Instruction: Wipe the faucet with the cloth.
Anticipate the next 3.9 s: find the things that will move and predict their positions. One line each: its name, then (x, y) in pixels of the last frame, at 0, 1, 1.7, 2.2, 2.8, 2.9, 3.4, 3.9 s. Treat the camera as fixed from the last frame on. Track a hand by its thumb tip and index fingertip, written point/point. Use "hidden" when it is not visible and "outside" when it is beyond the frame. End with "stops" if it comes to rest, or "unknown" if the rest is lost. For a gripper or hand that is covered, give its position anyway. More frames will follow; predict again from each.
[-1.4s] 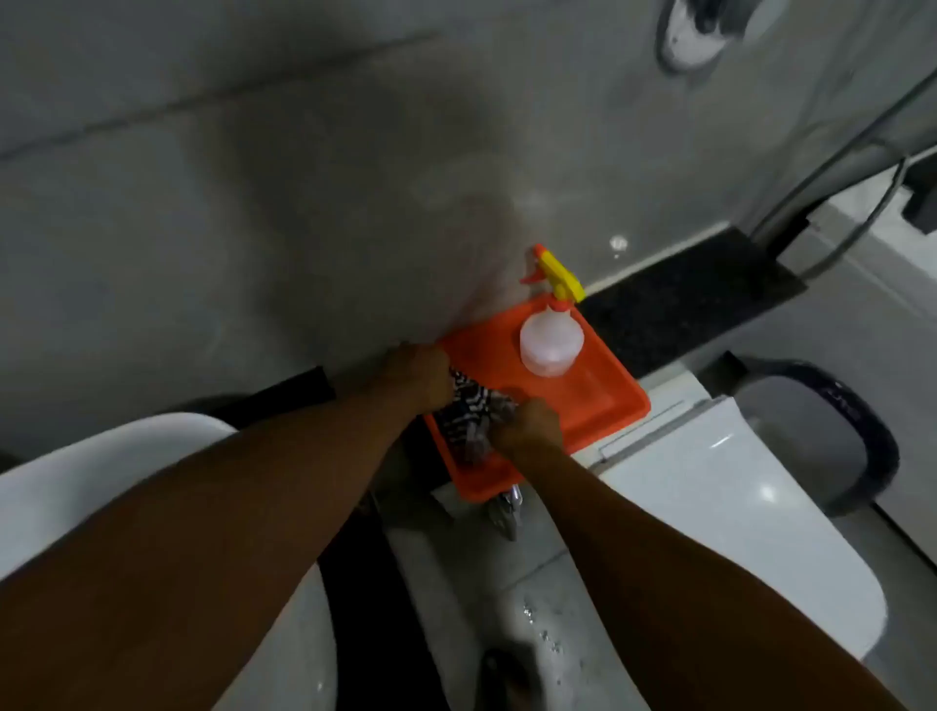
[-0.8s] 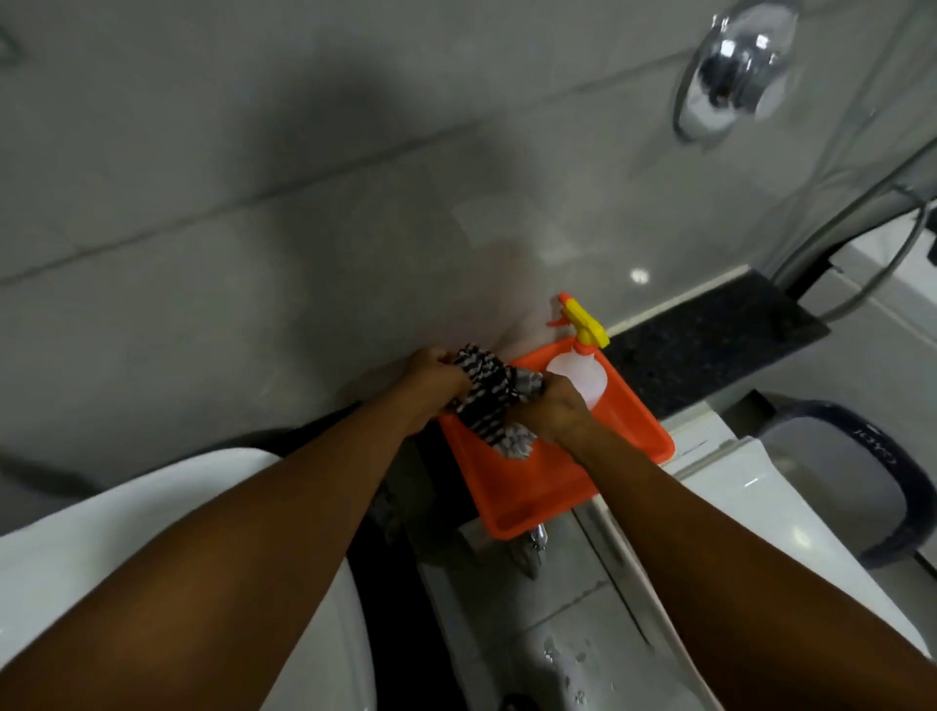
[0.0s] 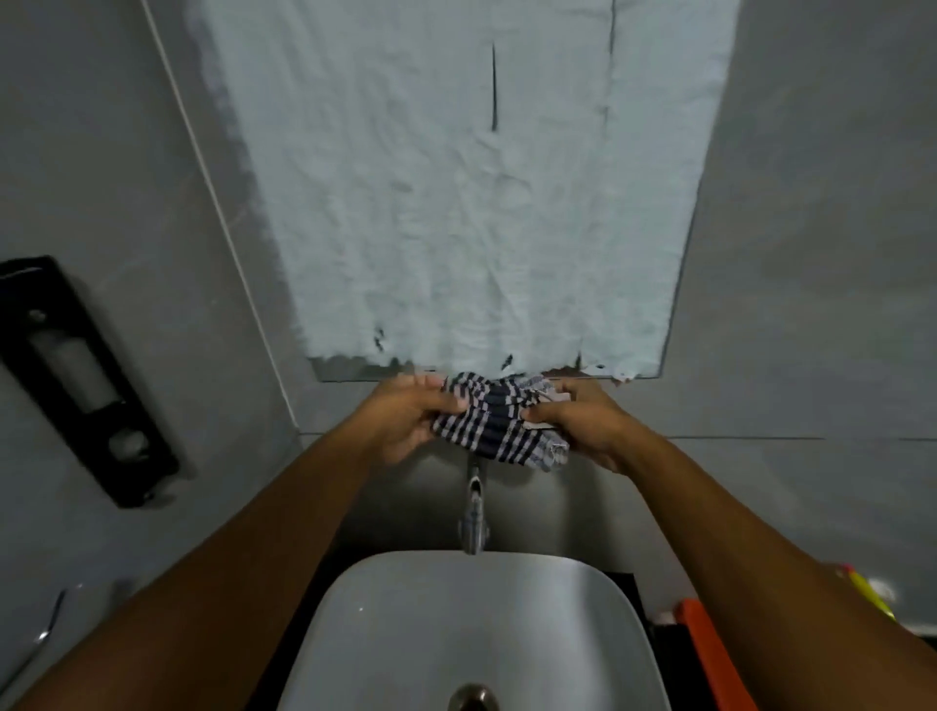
black and white checked cloth: (501, 418) (493, 433) (489, 496) (497, 449) (483, 527) (481, 551) (494, 603) (522, 650)
left hand: (465, 412)/(466, 398) (518, 474)/(494, 465) (501, 505)/(489, 496) (509, 444)/(508, 450) (489, 526)/(486, 510) (484, 537)/(495, 533) (491, 629)/(496, 595) (486, 627)/(514, 621)
right hand: (521, 422)/(528, 398) (542, 436)/(550, 390) (540, 434)/(548, 389) (539, 433)/(549, 388) (541, 434)/(550, 389) (540, 435)/(550, 389) (538, 440)/(551, 391) (527, 669)/(527, 636)

